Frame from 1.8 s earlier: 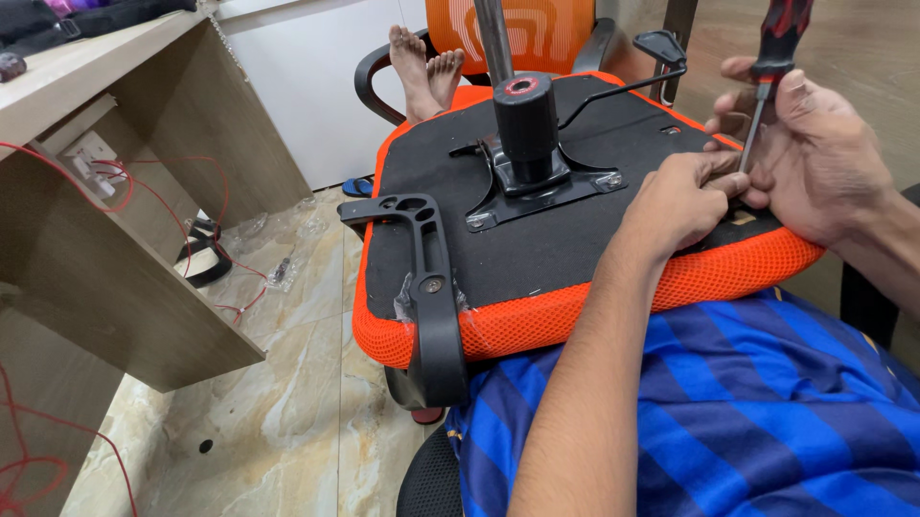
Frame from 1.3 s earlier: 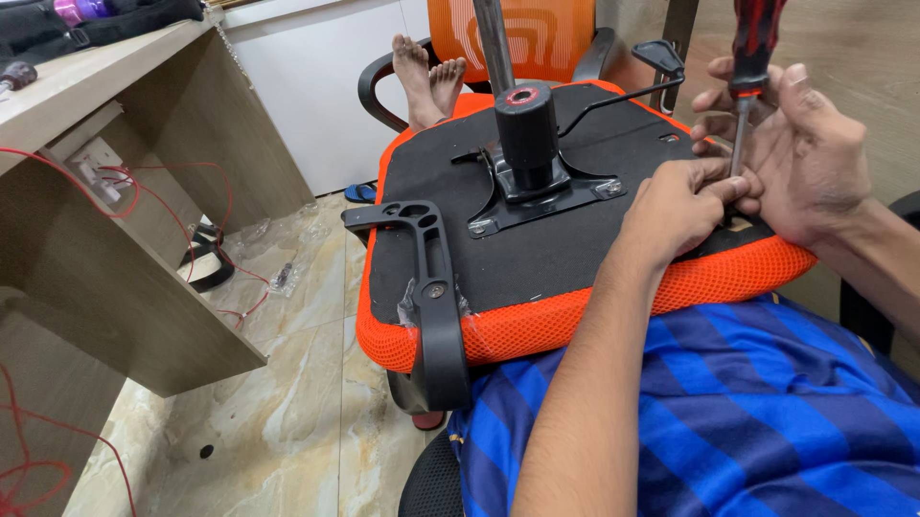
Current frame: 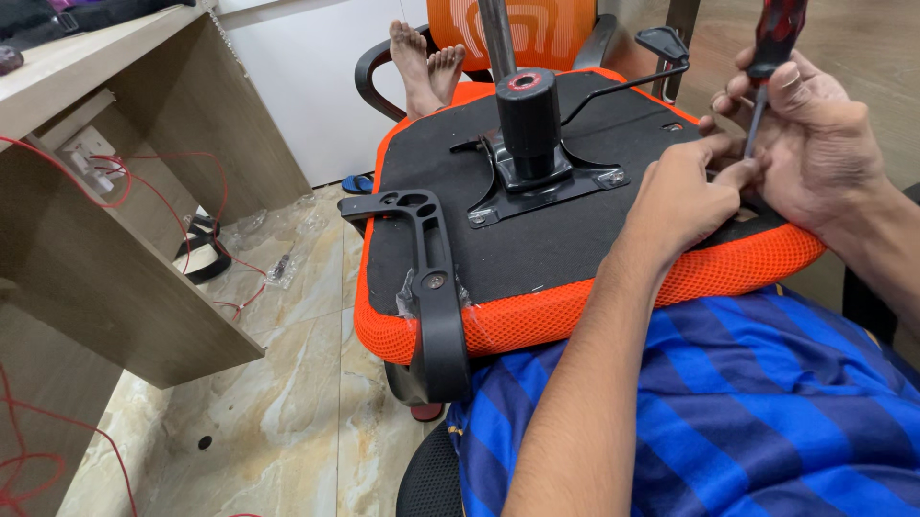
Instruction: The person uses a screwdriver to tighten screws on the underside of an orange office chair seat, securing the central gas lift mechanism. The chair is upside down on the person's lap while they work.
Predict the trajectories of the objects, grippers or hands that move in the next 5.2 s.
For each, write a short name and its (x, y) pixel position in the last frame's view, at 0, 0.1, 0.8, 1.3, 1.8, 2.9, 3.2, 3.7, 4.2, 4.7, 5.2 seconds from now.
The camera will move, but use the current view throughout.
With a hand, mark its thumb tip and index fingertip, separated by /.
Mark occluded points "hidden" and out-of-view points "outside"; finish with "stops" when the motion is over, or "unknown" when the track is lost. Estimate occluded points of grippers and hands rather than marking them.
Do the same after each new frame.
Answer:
red and black screwdriver: (763, 83) (768, 81) (749, 89) (740, 92) (751, 91) (754, 89) (749, 93) (761, 89) (759, 92) (742, 94) (758, 92)
left hand: (759, 167)/(747, 162) (760, 163)/(746, 156) (754, 157)/(759, 144) (746, 157)/(748, 138) (752, 156)/(759, 141) (752, 160)/(742, 150) (756, 160)/(748, 155) (757, 157)/(742, 147) (754, 169)/(746, 150) (750, 154)/(744, 137) (758, 151)/(752, 129)
right hand: (783, 63)/(748, 58) (776, 67)/(759, 59) (781, 72)/(737, 68) (774, 83)/(732, 71) (792, 69)/(733, 68) (778, 69)/(737, 67) (765, 75)/(739, 67) (771, 74)/(756, 60) (782, 84)/(754, 65) (791, 72)/(739, 78) (800, 69)/(746, 67)

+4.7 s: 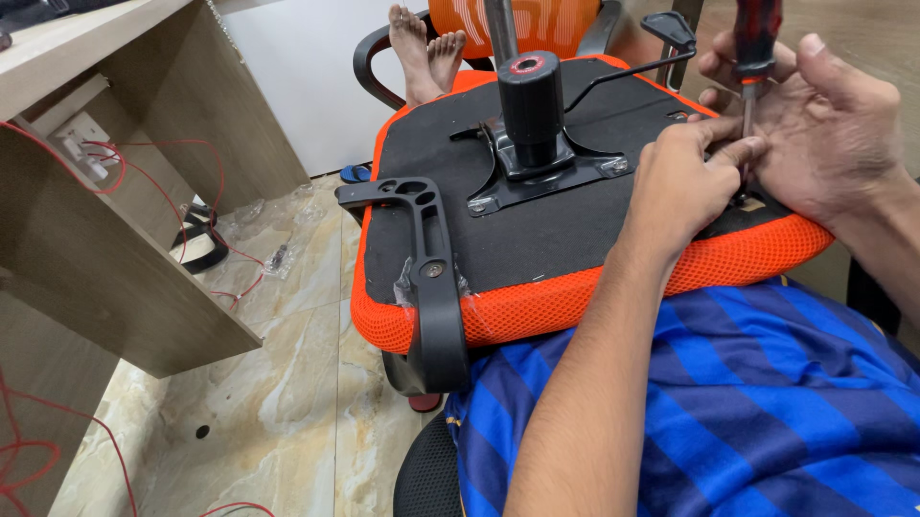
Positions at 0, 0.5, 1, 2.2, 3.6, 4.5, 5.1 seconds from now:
red and black screwdriver: (750, 80) (766, 79) (757, 84) (766, 79) (760, 82) (765, 89) (775, 84)
right hand: (801, 56)/(747, 64) (811, 53)/(754, 52) (793, 68)/(743, 53) (847, 53)/(771, 55) (806, 54)/(747, 50) (805, 51)/(749, 56) (807, 64)/(755, 65)

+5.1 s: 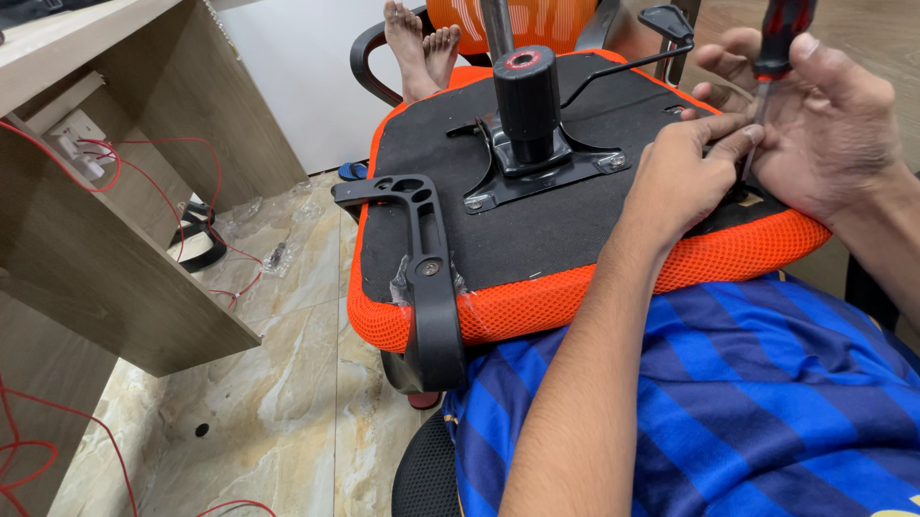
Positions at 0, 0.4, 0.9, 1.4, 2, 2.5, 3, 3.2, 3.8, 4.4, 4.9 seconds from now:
left hand: (753, 130)/(752, 115) (754, 133)/(755, 122) (754, 135)/(764, 140) (767, 141)/(757, 124) (761, 134)/(766, 130) (756, 132)/(769, 129) (767, 125)/(775, 113) (771, 127)/(771, 106) (772, 123)/(765, 98) (763, 124)/(769, 134) (766, 130)/(770, 133)
right hand: (797, 58)/(745, 60) (806, 47)/(747, 58) (802, 42)/(761, 36) (793, 53)/(770, 49) (826, 32)/(764, 22) (836, 27)/(763, 42) (843, 26)/(760, 40) (829, 29)/(769, 25) (802, 43)/(765, 45) outside/(784, 34) (808, 1)/(780, 38)

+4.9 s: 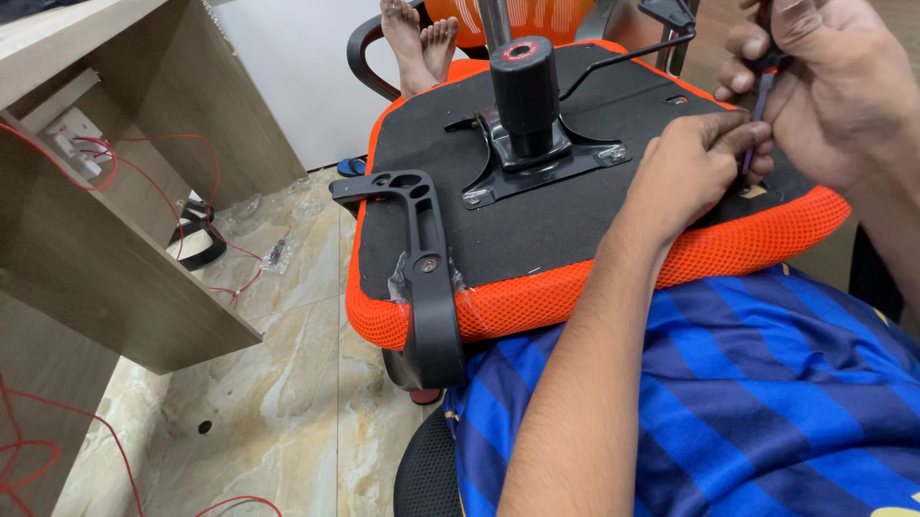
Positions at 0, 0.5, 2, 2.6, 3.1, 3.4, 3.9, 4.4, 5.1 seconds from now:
red and black screwdriver: (769, 69) (773, 65) (774, 65) (774, 67) (710, 35) (649, 38) (627, 52) (614, 61) (619, 63)
small dark screw: (742, 182) hidden hidden hidden (685, 112) (621, 134) (612, 151) hidden hidden
left hand: (765, 127)/(769, 131) (762, 128)/(769, 138) (765, 129)/(756, 158) (763, 127)/(758, 144) (746, 190)/(742, 175) (733, 189)/(742, 173) (591, 159)/(589, 145) (610, 145)/(607, 139) (615, 153)/(612, 136)
right hand: outside/(779, 35) outside/(787, 29) (830, 4)/(781, 46) (813, 11)/(789, 33) outside/(752, 5) outside/(661, 21) (637, 8)/(634, 31) (620, 8)/(612, 51) outside/(607, 44)

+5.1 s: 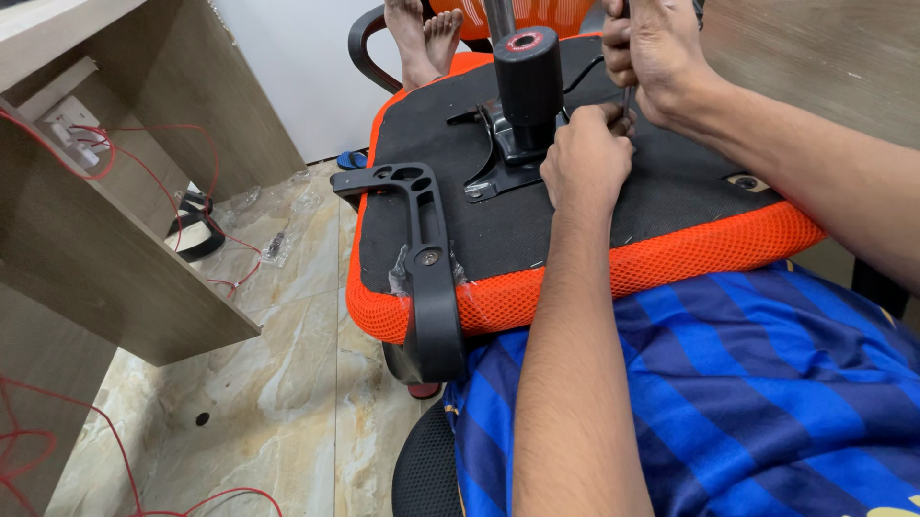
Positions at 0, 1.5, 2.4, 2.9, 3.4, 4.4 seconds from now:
red and black screwdriver: (632, 43) (622, 43) (615, 43) (614, 37) (627, 45) (625, 37)
right hand: outside/(621, 23) (630, 11)/(622, 9) (631, 3)/(605, 30) (618, 17)/(612, 34) (636, 8)/(616, 36) (631, 2)/(612, 29)

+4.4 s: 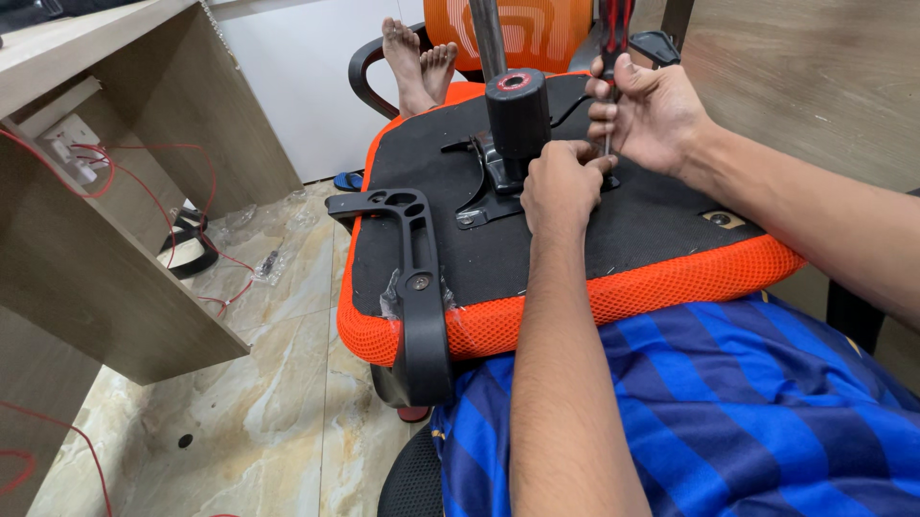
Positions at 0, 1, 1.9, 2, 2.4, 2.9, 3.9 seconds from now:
red and black screwdriver: (612, 80) (593, 89) (612, 86) (613, 87) (597, 86) stops
right hand: (619, 50)/(601, 73) (598, 65)/(574, 75) (634, 37)/(602, 65) (629, 32)/(600, 63) (612, 54)/(584, 71) (613, 47)/(581, 71) (616, 58)/(587, 74)

